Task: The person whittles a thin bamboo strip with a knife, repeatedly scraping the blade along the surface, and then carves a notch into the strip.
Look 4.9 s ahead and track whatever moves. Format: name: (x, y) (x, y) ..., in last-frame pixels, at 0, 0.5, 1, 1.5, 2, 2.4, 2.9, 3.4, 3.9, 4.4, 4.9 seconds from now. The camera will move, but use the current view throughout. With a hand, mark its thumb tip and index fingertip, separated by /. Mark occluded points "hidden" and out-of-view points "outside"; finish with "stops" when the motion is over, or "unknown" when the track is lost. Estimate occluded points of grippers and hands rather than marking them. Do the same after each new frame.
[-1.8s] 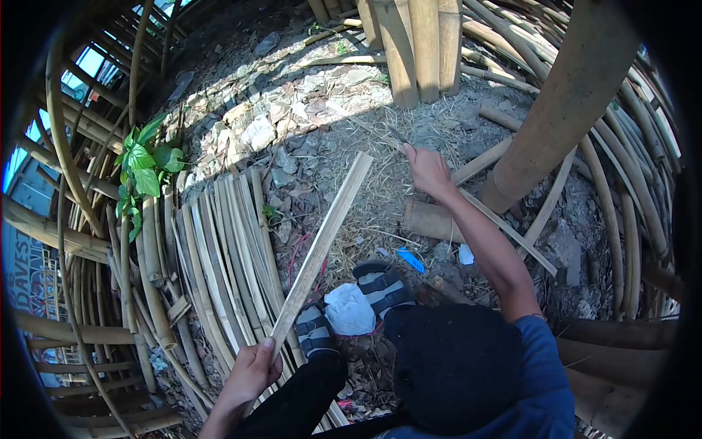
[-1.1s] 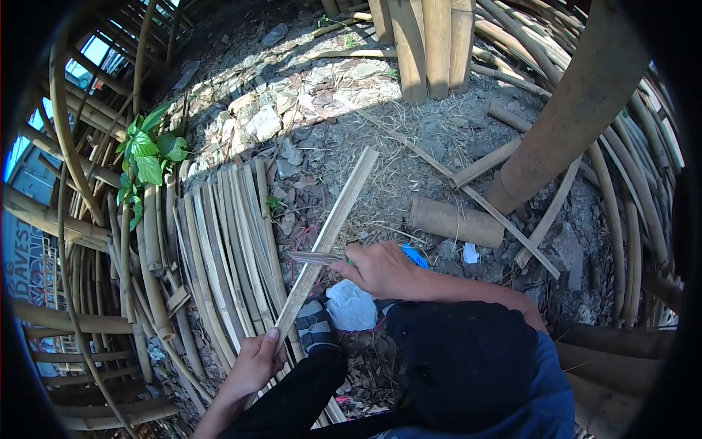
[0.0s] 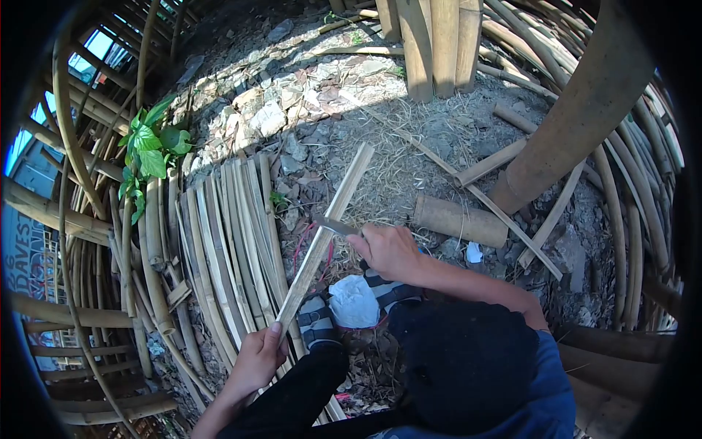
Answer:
thin flat bamboo strip: (315, 256) (322, 256) (320, 258) (322, 261) (322, 260) (321, 261) (323, 263) (325, 261) (312, 257) (324, 250) (336, 238)
green-handled knife: (353, 232) (339, 262) (346, 246) (380, 182) (367, 208) (366, 213) (389, 186) (386, 192) (437, 183) (444, 186) (449, 191)
left hand: (276, 322)/(283, 354) (278, 322)/(285, 356) (276, 324)/(284, 356) (281, 325)/(288, 357) (278, 326)/(286, 358) (278, 325)/(286, 357) (282, 326)/(289, 358) (281, 326)/(288, 360) (274, 321)/(283, 352) (285, 307)/(293, 337) (296, 295)/(301, 325)
right hand: (350, 239)/(370, 241) (335, 269)/(357, 262) (342, 256)/(362, 255) (381, 190)/(395, 202) (365, 214)/(384, 223) (365, 219)/(382, 227) (381, 195)/(396, 207) (383, 200)/(396, 206) (449, 166)/(418, 190) (447, 178)/(426, 184) (449, 189)/(455, 189)

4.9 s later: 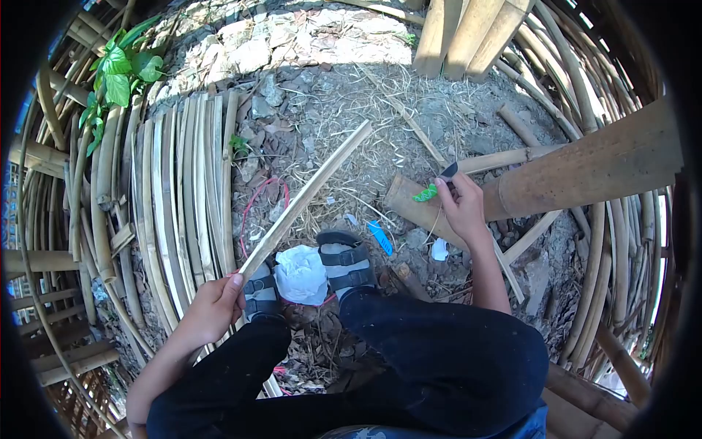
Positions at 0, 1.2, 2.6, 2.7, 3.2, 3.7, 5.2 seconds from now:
thin flat bamboo strip: (294, 211) (297, 217) (126, 222) (129, 189) (252, 70) (267, 77) (301, 146)
green-handled knife: (438, 184) (424, 215) (322, 257) (332, 251) (304, 148) (338, 221) (260, 245)
left hand: (237, 274)/(240, 308) (240, 276)/(242, 311) (253, 273)/(226, 263) (249, 257)/(224, 242) (263, 164)/(274, 174) (218, 228)/(230, 245) (228, 268)/(236, 284)
right hand: (439, 183)/(445, 184) (422, 211)/(429, 220) (316, 277)/(319, 264) (317, 272)/(318, 264) (276, 144)/(276, 147) (335, 179)/(315, 190) (257, 253)/(287, 258)

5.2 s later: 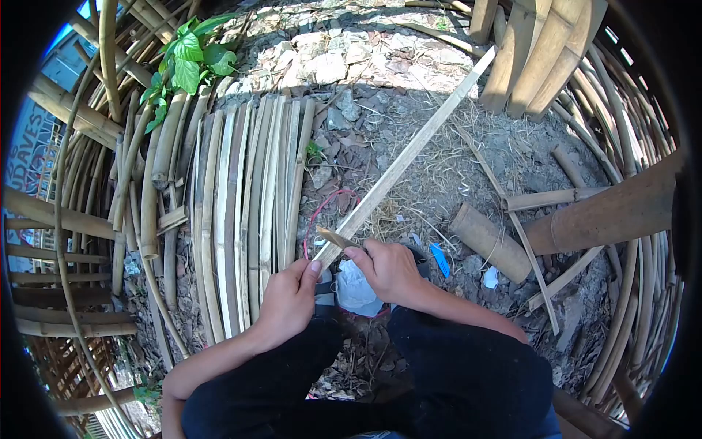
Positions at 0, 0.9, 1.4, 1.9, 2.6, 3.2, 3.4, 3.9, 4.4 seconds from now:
thin flat bamboo strip: (404, 161) (403, 163) (398, 170) (406, 173) (399, 169) (397, 176) (393, 180) (399, 179) (392, 170)
green-handled knife: (350, 246) (367, 234) (394, 198) (429, 175) (377, 229) (415, 182) (428, 164) (459, 137) (457, 164)
left hand: (315, 263)/(316, 281) (315, 265)/(314, 283) (310, 268)/(311, 288) (305, 278)/(304, 298) (298, 279)/(298, 301) (298, 283)/(299, 302) (298, 284)/(298, 305) (292, 289)/(291, 312) (284, 286)/(287, 306)
right hand: (348, 253)/(372, 262) (361, 240)/(384, 250) (398, 205)/(412, 222) (424, 182)/(434, 195) (376, 237)/(392, 235) (415, 186)/(425, 197) (430, 169)/(436, 182) (459, 141)/(462, 155) (457, 160)/(447, 177)

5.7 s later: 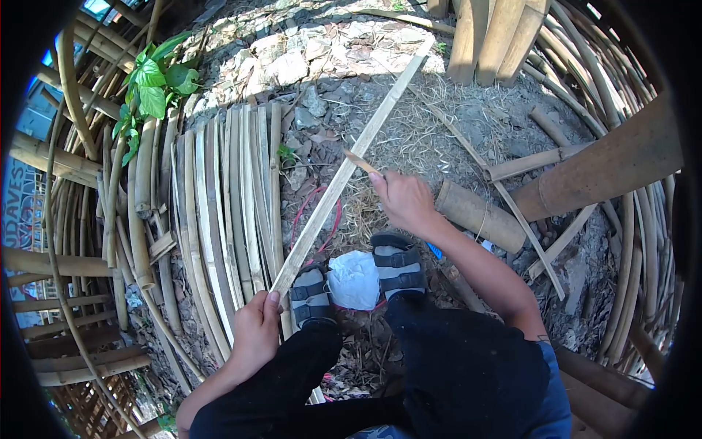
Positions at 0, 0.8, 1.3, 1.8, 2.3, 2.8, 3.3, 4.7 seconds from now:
thin flat bamboo strip: (347, 170) (344, 167) (339, 172) (346, 167) (346, 182) (359, 175) (353, 184) (365, 191)
green-handled knife: (375, 172) (323, 244) (354, 201) (349, 211) (381, 169) (361, 204) (375, 182) (403, 155)
left hand: (273, 293)/(275, 311) (273, 288)/(276, 306) (271, 290)/(275, 310) (275, 290)/(277, 309) (277, 296)/(278, 315) (281, 296)/(281, 315) (281, 297)/(280, 316) (279, 304)/(279, 325)
right hand: (374, 176)/(391, 189) (323, 254)/(344, 249) (355, 207)/(374, 214) (347, 219)/(368, 220) (380, 174)/(397, 184) (360, 211)/(379, 216) (374, 188)/(389, 197) (405, 156)/(415, 172)

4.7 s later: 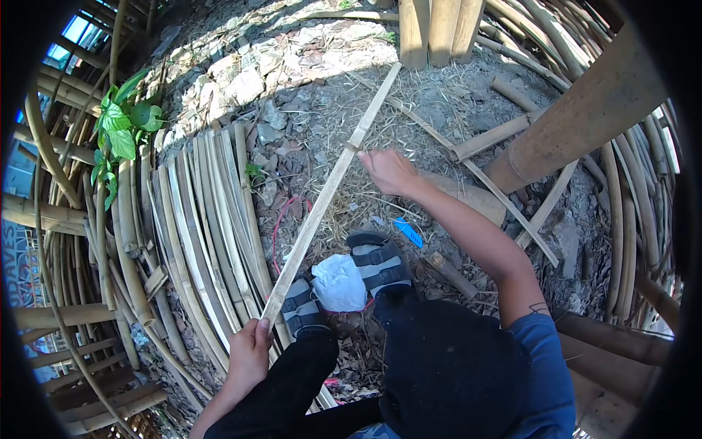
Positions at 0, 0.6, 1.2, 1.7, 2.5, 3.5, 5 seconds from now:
thin flat bamboo strip: (326, 195) (329, 196) (316, 190) (314, 191) (292, 225) (271, 239) (257, 243)
green-handled knife: (361, 153) (373, 155) (359, 163) (356, 149) (348, 193) (331, 213) (331, 191)
left hand: (262, 318)/(268, 338) (264, 321)/(268, 342) (257, 321)/(263, 339) (258, 320)/(261, 340) (205, 362)/(205, 385) (187, 381)/(184, 403) (166, 398)/(145, 374)
right hand: (362, 153)/(376, 167) (372, 156)/(387, 168) (358, 165)/(372, 174) (357, 151)/(372, 162) (348, 199)/(365, 207) (332, 217)/(351, 223) (331, 197)/(348, 206)

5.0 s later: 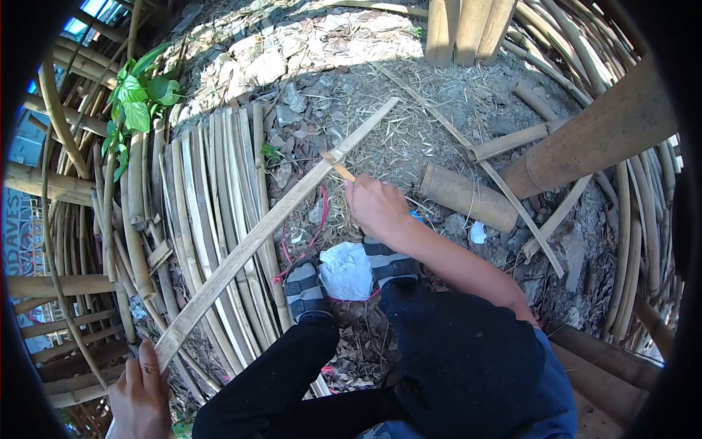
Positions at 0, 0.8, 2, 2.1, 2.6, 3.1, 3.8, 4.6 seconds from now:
thin flat bamboo strip: (271, 223) (282, 234) (279, 227) (279, 228) (278, 230) (279, 234) (281, 235) (280, 242)
green-handled knife: (350, 177) (358, 196) (361, 169) (344, 189) (337, 203) (379, 160) (337, 206) (400, 152)
left hand: (162, 375)/(143, 349) (172, 389)/(154, 359) (174, 388)/(148, 355) (173, 386)/(146, 354) (174, 388)/(147, 354) (169, 386)/(152, 358) (175, 392)/(158, 364) (172, 390)/(155, 365)
right hand: (349, 183)/(365, 194) (360, 203)/(377, 216) (367, 169)/(373, 193) (349, 191)/(366, 205) (338, 211)/(360, 210) (381, 158)/(398, 163) (342, 214)/(362, 212) (394, 152)/(413, 162)

